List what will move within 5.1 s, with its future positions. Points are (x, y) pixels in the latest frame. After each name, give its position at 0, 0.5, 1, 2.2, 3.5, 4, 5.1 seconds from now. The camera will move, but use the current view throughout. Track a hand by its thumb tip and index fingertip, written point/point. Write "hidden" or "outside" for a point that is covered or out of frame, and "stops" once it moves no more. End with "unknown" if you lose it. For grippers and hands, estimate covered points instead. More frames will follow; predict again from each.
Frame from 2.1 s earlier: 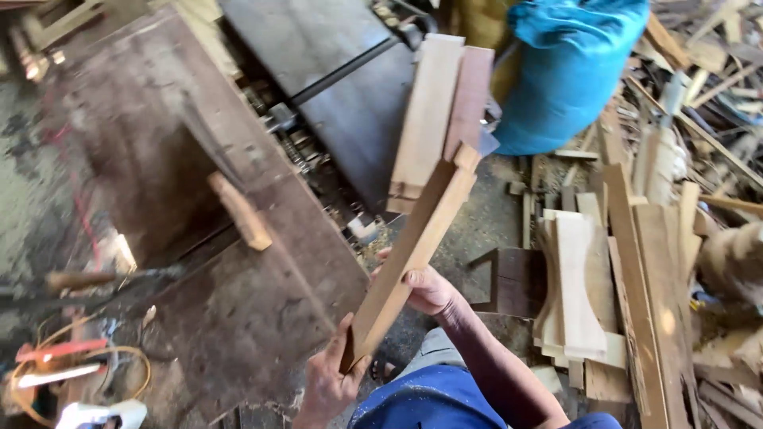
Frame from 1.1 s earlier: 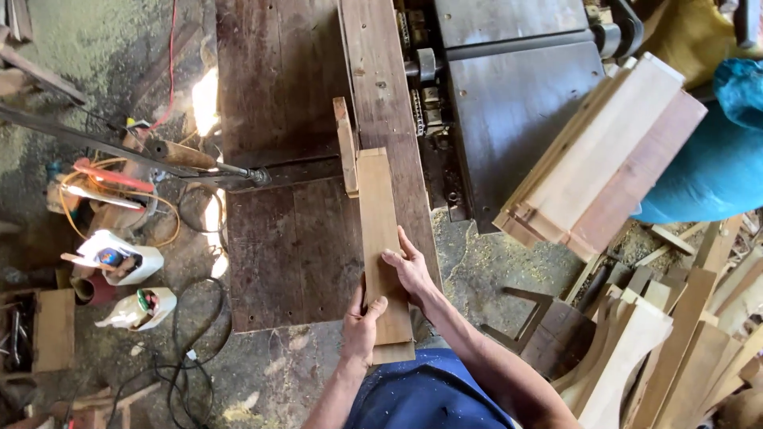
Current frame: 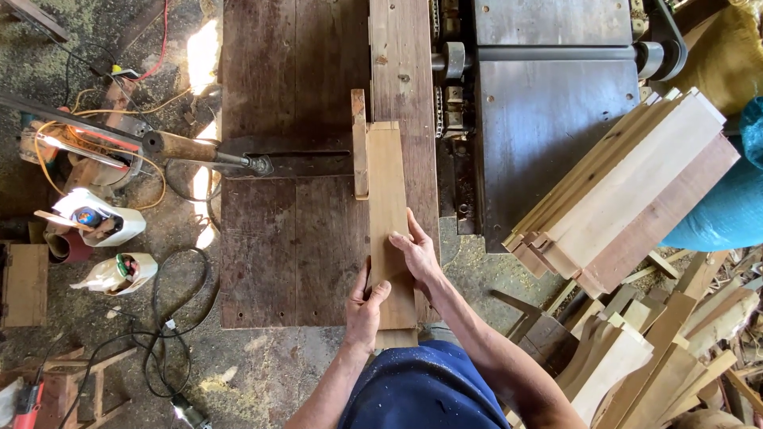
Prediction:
straight wooden board with tenons: (390, 234) (390, 227) (397, 258) (392, 239) (393, 244) (468, 286) (701, 274)
left hand: (386, 283)/(371, 258) (387, 273)/(370, 248) (395, 306)/(377, 276) (386, 272)/(370, 241) (389, 275)/(370, 243) (400, 387)/(390, 362) (505, 321)/(508, 287)
right hand: (392, 235)/(408, 209) (396, 226)/(411, 201) (398, 246)/(417, 223) (397, 234)/(410, 207) (400, 233)/(415, 206) (431, 380)/(442, 288) (719, 273)/(713, 249)

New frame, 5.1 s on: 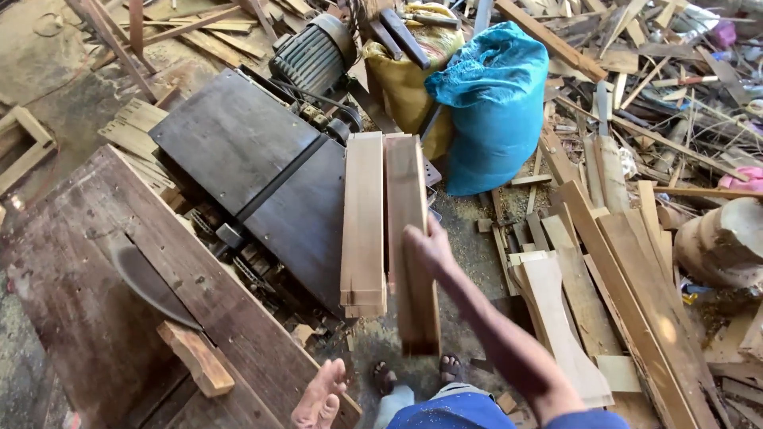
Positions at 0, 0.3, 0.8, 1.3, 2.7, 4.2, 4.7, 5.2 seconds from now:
straight wooden board with tenons: (410, 242) (405, 222) (399, 207) stops
curved tan wooden board: (563, 328) (563, 328) (563, 328) (568, 323) outside (254, 393) (249, 398) (245, 408)
left hand: (332, 398)/(331, 364) (328, 387)/(336, 362) (401, 393)/(403, 374) (416, 428)/outside outside outside/(242, 422) outside/(232, 427) outside
right hand: (409, 236)/(407, 220) (409, 198)/(415, 198) (488, 269)/(507, 260) (553, 333)/(576, 325) outside/(283, 386) (266, 386)/(266, 353) (263, 387)/(261, 354) (225, 397)/(225, 390)

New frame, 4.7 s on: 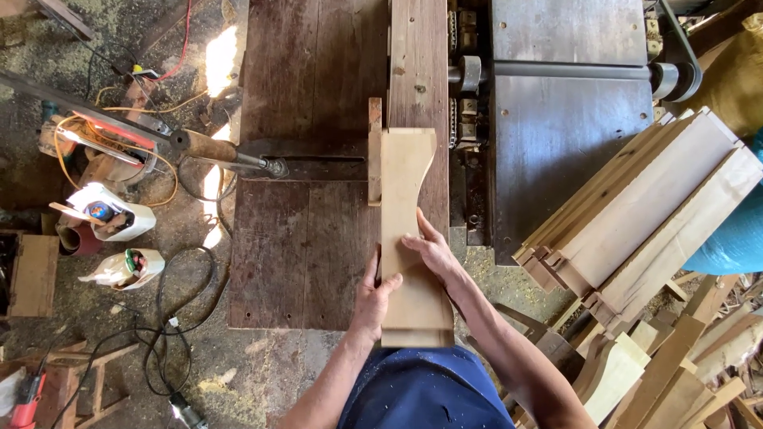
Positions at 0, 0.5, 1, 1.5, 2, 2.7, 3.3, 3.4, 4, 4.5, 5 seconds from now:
curved tan wooden board: (407, 238) (450, 271) (407, 266) (407, 243) (408, 234) (413, 269) (549, 413) outside outside outside (738, 347)
left hand: (397, 276)/(376, 244) (373, 304)/(384, 257) (393, 301)/(377, 265) (393, 281)/(378, 249) (395, 273)/(379, 241) (401, 305)/(385, 269) outside/(420, 399) outside/(429, 422) outside outside (627, 408)/(674, 344)
right hand: (407, 234)/(420, 205) (437, 239)/(420, 225) (414, 261)/(417, 234) (408, 244)/(416, 216) (409, 232)/(419, 203) (413, 252)/(412, 231) outside/(513, 358) outside/(529, 387) outside outside/(715, 402) (751, 340)/(699, 302)

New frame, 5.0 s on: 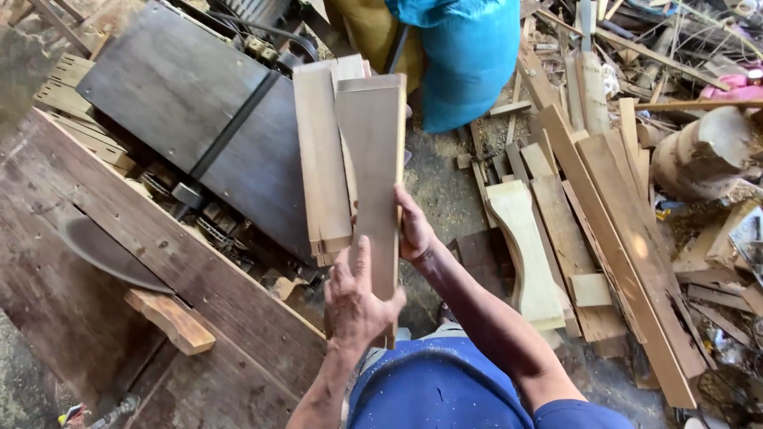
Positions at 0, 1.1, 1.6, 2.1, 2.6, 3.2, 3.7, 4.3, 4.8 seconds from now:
curved tan wooden board: (376, 203) (321, 134) (326, 128) (312, 157) stops
curved pale yellow wooden board: (529, 254) (525, 238) (527, 246) (384, 300) (252, 407) (242, 365) (231, 358) (223, 354) (251, 379)
left hand: (404, 292)/(364, 235) (334, 201)/(312, 169) (343, 190)/(316, 165) (367, 399)/(345, 352) outside (269, 415)/(249, 405) (255, 407)/(238, 398) (246, 400)/(231, 391) (270, 427)/(256, 413)
right hand: (398, 180)/(362, 191) (512, 264)/(548, 256) (514, 266)/(534, 263) (385, 326)/(341, 288) (257, 385)/(259, 402) (267, 360)/(259, 331) (258, 352)/(251, 325) (247, 346)/(242, 319) (249, 359)/(260, 350)

